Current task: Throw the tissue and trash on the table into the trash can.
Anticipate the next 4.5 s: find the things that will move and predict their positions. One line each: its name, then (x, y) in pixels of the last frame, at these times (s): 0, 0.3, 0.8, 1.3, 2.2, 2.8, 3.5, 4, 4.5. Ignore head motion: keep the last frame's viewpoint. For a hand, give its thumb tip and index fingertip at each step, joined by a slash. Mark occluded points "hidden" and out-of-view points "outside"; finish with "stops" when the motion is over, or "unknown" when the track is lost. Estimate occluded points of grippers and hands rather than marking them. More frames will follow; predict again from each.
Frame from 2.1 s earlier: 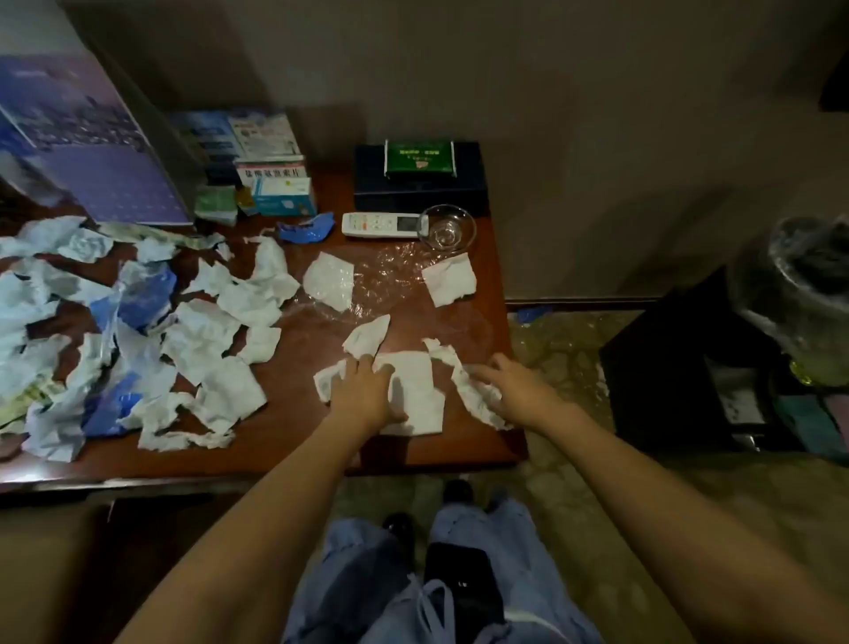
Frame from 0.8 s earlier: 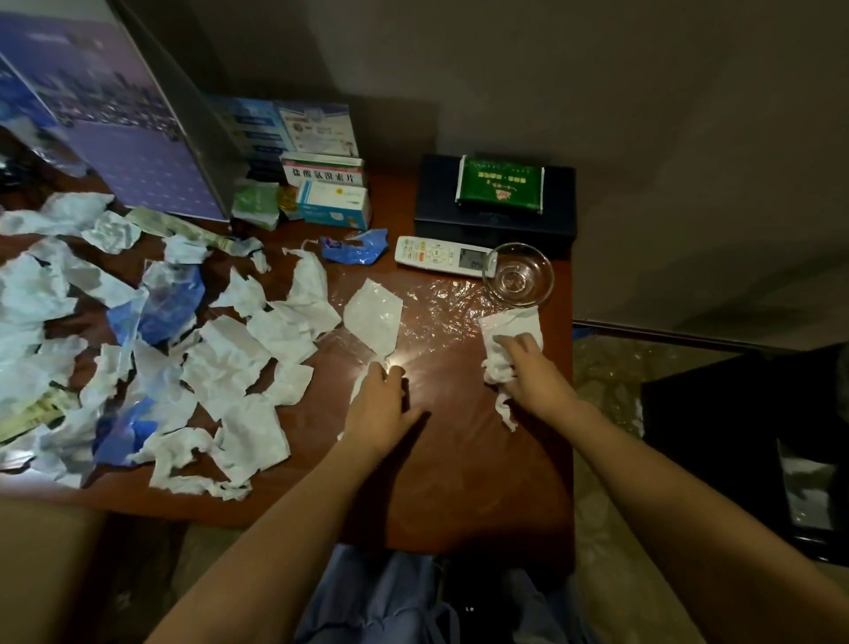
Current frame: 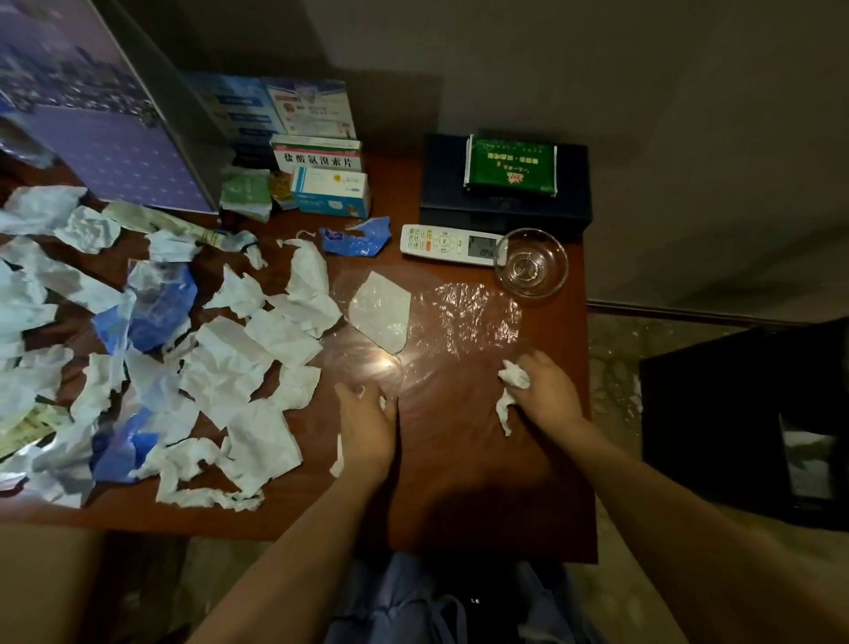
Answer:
twisted white tissue strip: (507, 398) (525, 407) (698, 440) outside outside outside outside stops
folded white tissue: (340, 454) (393, 426) (567, 447) outside outside outside outside outside hidden
square white tissue: (515, 374) (533, 384) hidden hidden hidden hidden hidden hidden hidden
left hand: (391, 393)/(382, 398) (394, 390)/(380, 411) (597, 399)/(579, 387) outside outside outside outside outside outside/(515, 613)
right hand: (506, 376)/(515, 373) (529, 389)/(536, 365) (671, 417)/(684, 454) outside outside outside outside outside outside/(702, 596)

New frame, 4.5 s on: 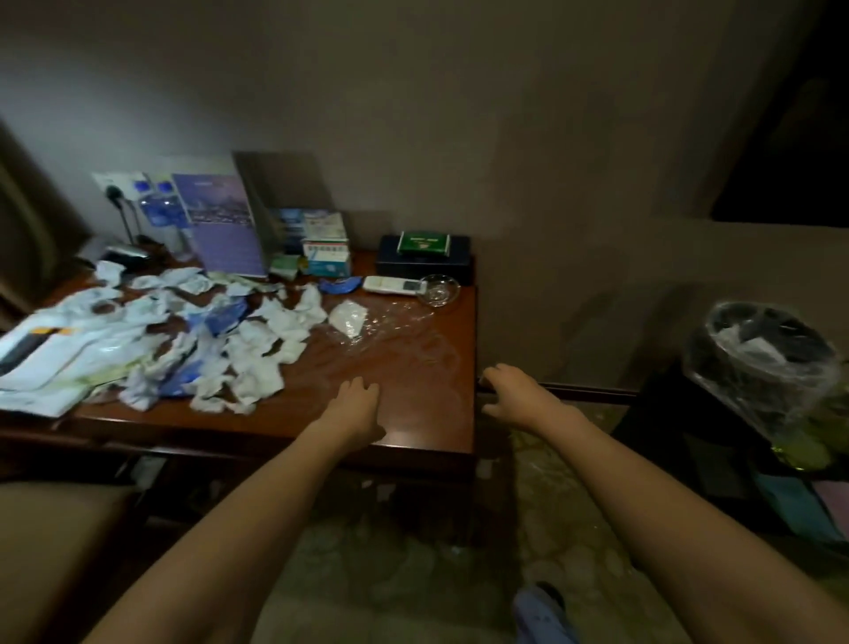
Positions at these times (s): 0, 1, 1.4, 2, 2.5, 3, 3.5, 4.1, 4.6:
clear plastic film: (391, 321) (391, 321) (391, 321) (386, 332) (387, 320) (383, 337) (398, 343) (428, 335) (626, 445)
diamond-shaped white tissue: (348, 317) (348, 317) (348, 317) (348, 317) (348, 317) (357, 323) (352, 329) (389, 304) (593, 386)
left hand: (383, 425)/(375, 386) (307, 335)/(302, 320) (314, 314)/(309, 294) (308, 319)/(314, 303) (320, 303)/(315, 304) (356, 333)/(357, 310) (352, 322)/(349, 322) (394, 289)/(386, 300) (592, 384)/(616, 384)
right hand: (480, 401)/(478, 378) (362, 315)/(371, 298) (357, 325)/(377, 291) (366, 319)/(378, 315) (389, 315)/(381, 306) (386, 316)/(397, 316) (406, 328)/(395, 316) (433, 315)/(428, 310) (652, 416)/(642, 415)

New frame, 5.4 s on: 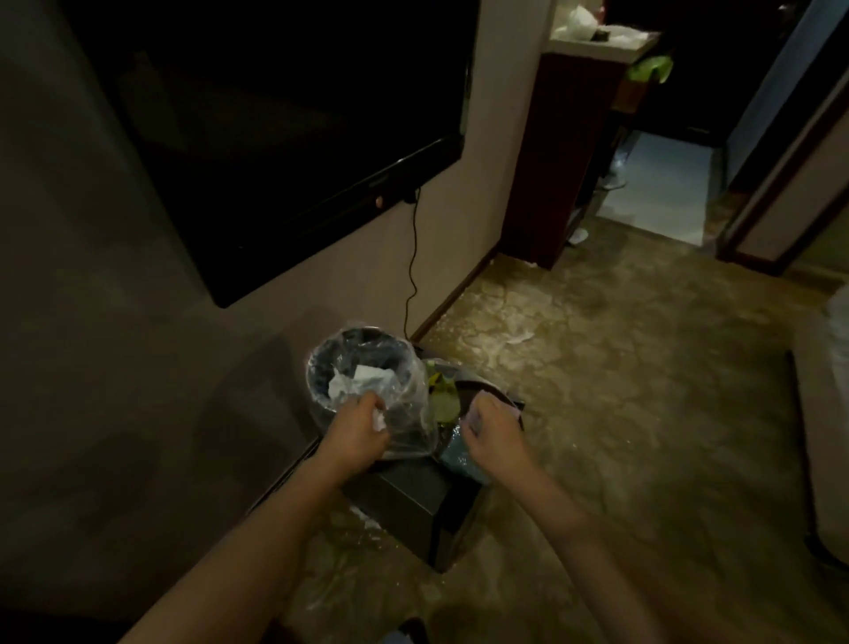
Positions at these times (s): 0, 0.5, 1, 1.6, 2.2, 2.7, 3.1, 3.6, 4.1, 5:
clear plastic film: (467, 428) (407, 349) (363, 337) (360, 353) hidden hidden hidden hidden hidden hidden
diamond-shaped white tissue: (378, 420) (359, 363) (334, 363) (343, 372) (343, 382) (343, 382) hidden hidden hidden hidden
left hand: (388, 426)/(385, 405) (360, 372)/(347, 354) (327, 369)/(326, 366) (341, 388)/(338, 367) (348, 387)/(337, 385) outside/(252, 643) outside unknown
right hand: (463, 423)/(473, 425) (401, 336)/(410, 328) (372, 340)/(366, 326) (353, 360)/(356, 341) (395, 359)/(389, 346) (337, 530)/(312, 504) outside unknown

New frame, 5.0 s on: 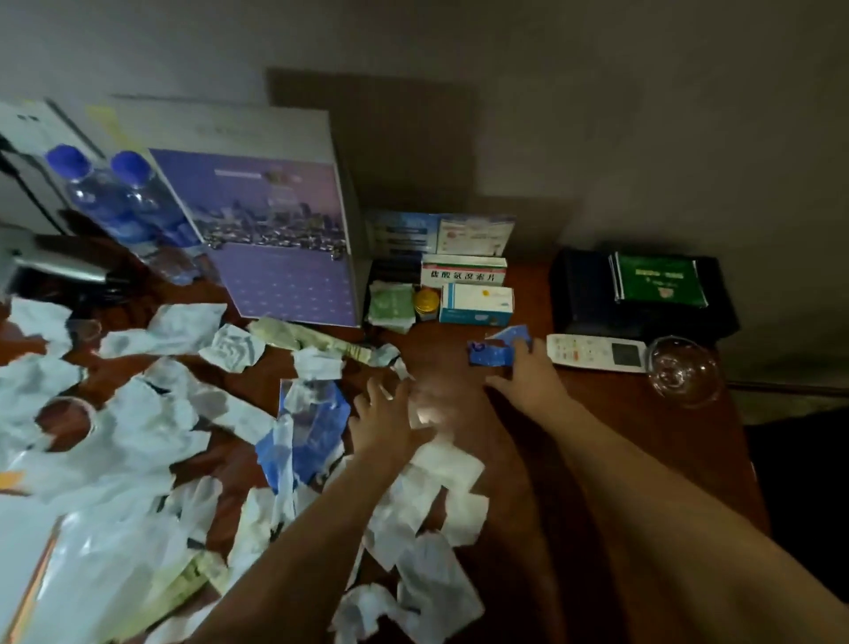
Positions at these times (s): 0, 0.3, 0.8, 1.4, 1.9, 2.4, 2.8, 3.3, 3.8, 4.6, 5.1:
small blue wrapper: (497, 348) (501, 346) (476, 389) (474, 432) (467, 520) (554, 506) (820, 642) outside outside outside outside
small crumpled white tissue: (414, 412) (401, 390) (406, 384) (414, 397) (443, 445) (503, 496) (818, 627) outside outside outside hidden
white tissue piece: (448, 463) (448, 463) (448, 463) (455, 422) hidden hidden hidden hidden hidden hidden hidden
small white tissue piece: (464, 517) (464, 517) (464, 517) (464, 517) (456, 539) hidden hidden hidden hidden hidden hidden
small pale green paper scrap: (383, 355) (383, 355) (390, 368) (403, 389) stops
left hand: (436, 424)/(407, 374) (411, 405)/(388, 347) (404, 392)/(400, 368) (396, 397)/(390, 371) (426, 437)/(422, 407) (476, 460)/(479, 457) (757, 578)/(725, 556) outside outside outside outside
right hand: (486, 376)/(504, 336) (475, 359)/(496, 337) (460, 396)/(464, 371) (477, 443)/(474, 431) (464, 527)/(460, 486) (562, 522)/(559, 511) (805, 633)/outside outside outside outside outside

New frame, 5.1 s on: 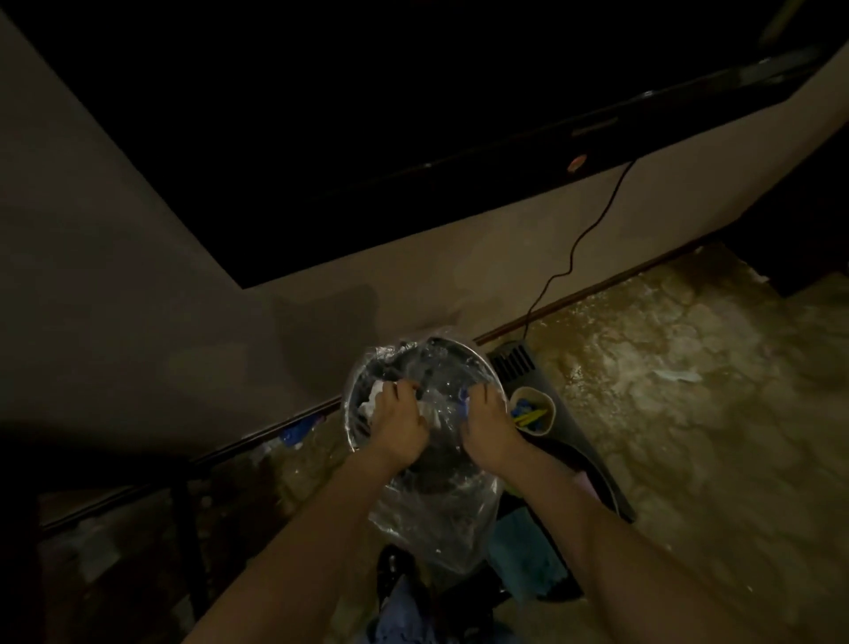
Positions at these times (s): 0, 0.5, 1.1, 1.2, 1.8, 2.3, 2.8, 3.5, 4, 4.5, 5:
small blue wrapper: (466, 404) (443, 430) (484, 500) hidden hidden hidden hidden hidden hidden hidden hidden
left hand: (419, 418)/(412, 385) (407, 416)/(407, 399) (338, 507)/(329, 496) (276, 602)/(265, 575) unknown
right hand: (463, 420)/(466, 396) (435, 445)/(441, 388) (434, 482)/(425, 433) (385, 536)/(372, 480) outside unknown

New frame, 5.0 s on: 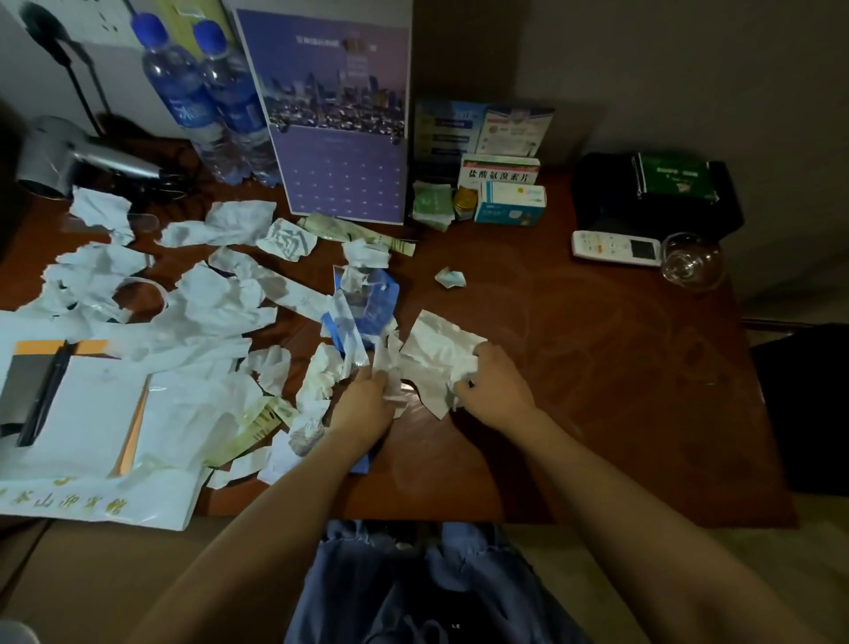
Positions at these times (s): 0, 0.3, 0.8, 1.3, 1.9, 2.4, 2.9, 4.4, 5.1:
small pale green paper scrap: (451, 277) (451, 277) (451, 277) (449, 266) (450, 278) (457, 290) (475, 302) outside outside
large wrinkled white tissue: (439, 359) (424, 364) (457, 338) (457, 281) (453, 288) (457, 291) (475, 303) outside outside
ragged white tissue: (374, 356) (346, 307) (342, 287) (338, 284) (361, 284) (380, 284) (383, 280) outside outside
large blue plastic wrapper: (363, 303) (363, 303) (363, 303) (377, 283) (385, 292) (406, 293) (405, 304) outside outside
left hand: (389, 392)/(383, 389) (374, 360)/(363, 307) (369, 322)/(359, 310) (371, 307)/(349, 295) (395, 298)/(359, 312) (378, 305)/(374, 285) (403, 302)/(389, 289) outside outside
right hand: (461, 373)/(474, 347) (427, 383)/(444, 343) (464, 337)/(465, 331) (437, 276)/(452, 246) (452, 284)/(455, 265) (456, 287)/(456, 285) (457, 298)/(466, 301) outside outside

